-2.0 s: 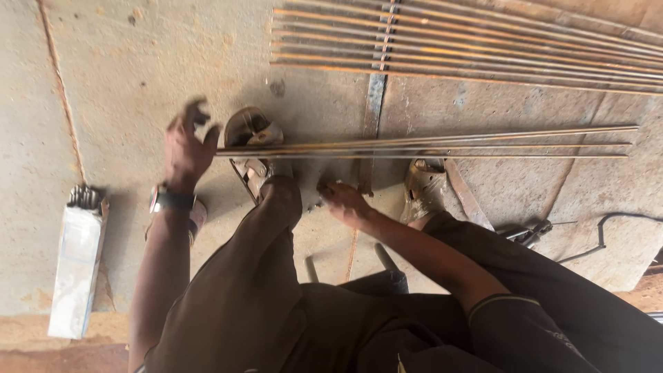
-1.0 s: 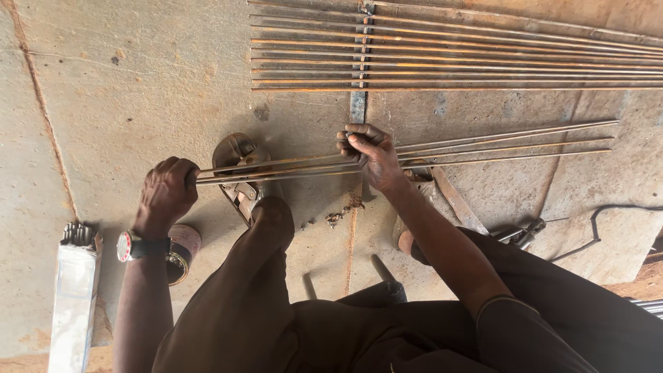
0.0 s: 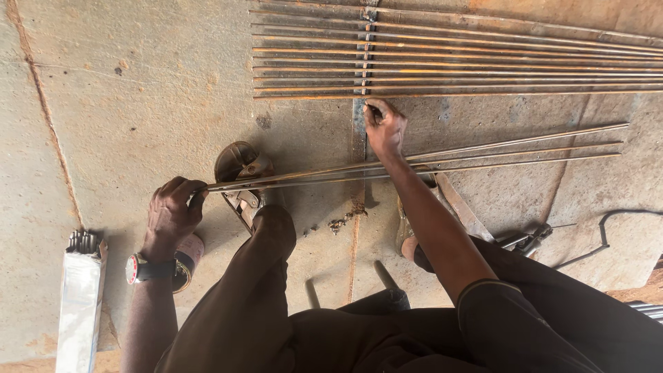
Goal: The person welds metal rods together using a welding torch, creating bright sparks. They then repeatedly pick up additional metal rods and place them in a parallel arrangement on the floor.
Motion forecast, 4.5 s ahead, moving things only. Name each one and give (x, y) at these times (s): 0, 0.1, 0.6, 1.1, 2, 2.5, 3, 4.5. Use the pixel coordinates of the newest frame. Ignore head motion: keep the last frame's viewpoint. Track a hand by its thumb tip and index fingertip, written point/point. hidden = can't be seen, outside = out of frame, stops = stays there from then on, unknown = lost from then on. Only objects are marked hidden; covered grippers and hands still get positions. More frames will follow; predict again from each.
thin metal rod: (414, 157) (414, 158) (415, 157) (409, 141) (447, 122) (448, 111) (446, 104) (454, 100)
left hand: (206, 190)/(204, 185) (205, 190)/(204, 185) (204, 188)/(201, 182) (202, 162)/(198, 158) (252, 148)/(254, 141) (261, 121)/(260, 114) (261, 109)/(248, 80) (226, 152)/(204, 126)
right hand: (367, 101)/(366, 93) (365, 98)/(364, 90) (362, 96)/(361, 91) (456, 113)/(483, 114) (479, 107)/(486, 111) (477, 98)/(487, 104) (480, 93)/(496, 103) (359, 162)/(362, 163)

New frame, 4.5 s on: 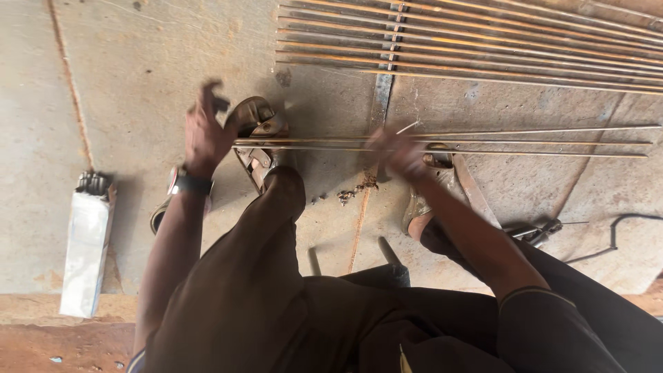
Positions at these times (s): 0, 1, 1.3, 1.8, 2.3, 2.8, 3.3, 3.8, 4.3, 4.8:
thin metal rod: (445, 135) (451, 135) (446, 137) (438, 147) (435, 150) (431, 150) (433, 140) (444, 128) (467, 115) (469, 100)
thin rusty metal rod: (443, 142) (451, 145) (447, 147) (439, 153) (434, 159) (454, 146) stops
thin gray metal rod: (443, 152) (449, 158) (445, 158) (438, 163) (434, 164) (450, 163) stops
small metal spacer: hidden (344, 154) (391, 114) (395, 78) (390, 79) stops
left hand: (242, 109)/(221, 78) (249, 146)/(239, 138) (240, 152)/(235, 145) (233, 166)/(228, 163) (238, 180)/(234, 176) (221, 153)/(219, 152) (214, 150)/(210, 143) (240, 148)/(235, 144) (259, 128)/(257, 123) (280, 100)/(278, 89)
right hand: (376, 135)/(378, 136) (336, 132)/(330, 130) (384, 97)/(382, 88) (392, 75)/(394, 64) (389, 72)/(389, 67) (472, 106)/(493, 104) (503, 128)/(503, 125) (488, 119)/(495, 118) (498, 102)/(507, 102) (506, 89)/(511, 90)

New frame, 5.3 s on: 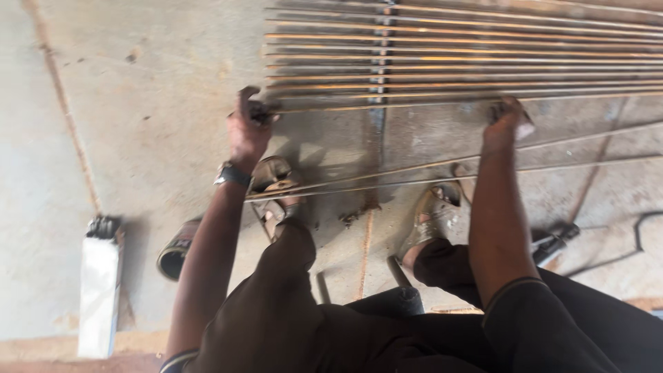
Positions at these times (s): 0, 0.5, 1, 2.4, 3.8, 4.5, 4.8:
thin rusty metal rod: (456, 160) (456, 160) (456, 160) (456, 160) (456, 162) (459, 153) (468, 140)
small metal spacer: hidden hidden hidden (354, 176) (378, 107) stops
left hand: (278, 112)/(261, 83) (278, 108)/(257, 72) (274, 118)/(253, 77) (246, 184)/(240, 167) (238, 192)/(239, 189) (266, 184)/(268, 175) (249, 176)/(248, 168)
right hand: (505, 90)/(511, 91) (507, 88)/(514, 91) (503, 90)/(511, 93) (353, 176)/(350, 178) (375, 105)/(372, 98) (473, 131)/(478, 130) (481, 123)/(486, 131)

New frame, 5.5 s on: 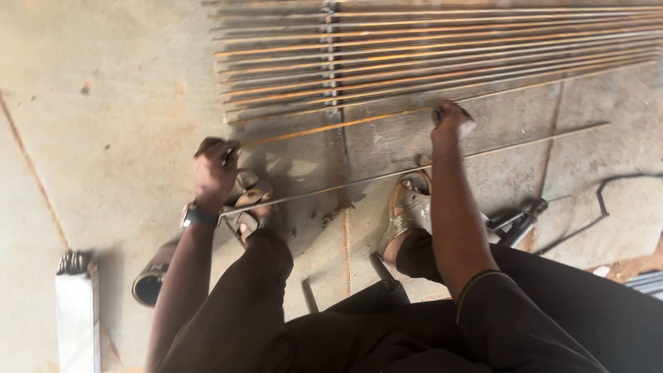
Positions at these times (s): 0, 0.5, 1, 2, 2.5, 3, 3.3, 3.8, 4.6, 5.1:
thin rusty metal rod: (427, 109) (423, 101) (424, 100) (425, 94) stops
thin gray metal rod: (416, 170) (416, 170) (416, 170) (416, 170) (416, 170) (419, 168) (417, 168) (417, 168) (415, 147) (431, 126)
small metal spacer: hidden hidden hidden hidden (298, 215) (317, 166) (343, 127) (338, 117) stops
left hand: (238, 151)/(238, 142) (240, 133)/(228, 117) (241, 131)/(214, 102) (220, 158)/(184, 125) (213, 188)/(176, 166) (215, 196)/(211, 190) (214, 204)/(208, 201) (215, 211)/(205, 205) (227, 175)/(224, 170) (232, 167)/(229, 162)
right hand: (444, 94)/(450, 94) (445, 91)/(455, 95) (444, 89)/(462, 97) (321, 218)/(313, 207) (297, 218)/(288, 211) (315, 161)/(312, 149) (339, 118)/(337, 116) (336, 106)/(336, 99) (429, 128)/(434, 129) (436, 112)/(449, 114)

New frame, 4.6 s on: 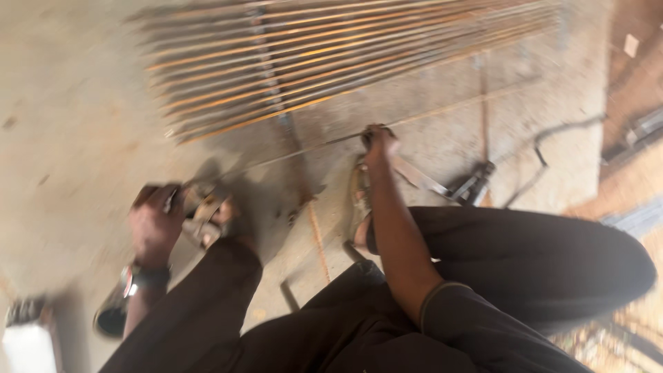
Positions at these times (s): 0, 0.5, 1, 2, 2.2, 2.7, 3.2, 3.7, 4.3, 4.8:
thin gray metal rod: (363, 135) (373, 113) (372, 104) (360, 97) stops
small metal spacer: hidden hidden hidden hidden hidden hidden hidden (280, 148) (288, 140) (302, 137)
left hand: (181, 192)/(177, 187) (186, 184)/(183, 179) (189, 172)/(187, 163) (193, 152)/(158, 129) (190, 151)/(155, 128) (188, 157)/(150, 128) (168, 207)/(127, 199) (156, 213)/(119, 207) (185, 195)/(189, 179) (208, 186)/(201, 180)
right hand: (373, 116)/(379, 117) (376, 100)/(389, 101) (375, 89)/(386, 90) (373, 85)/(383, 87) (373, 85)/(385, 90) (368, 88)/(374, 90) (283, 217)/(275, 213) (278, 147)/(273, 145) (286, 138)/(284, 128) (297, 131)/(296, 126)

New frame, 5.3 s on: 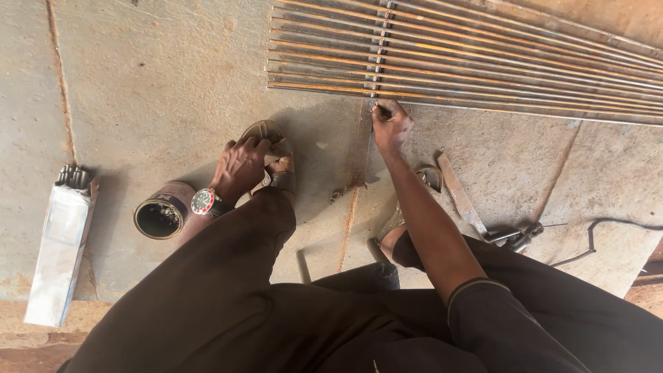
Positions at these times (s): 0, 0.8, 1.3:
left hand: (261, 158)/(267, 145) (259, 159)/(264, 144) (198, 101)/(205, 81)
right hand: (373, 93)/(375, 86) (370, 94)/(368, 89) (603, 114)/(591, 82)

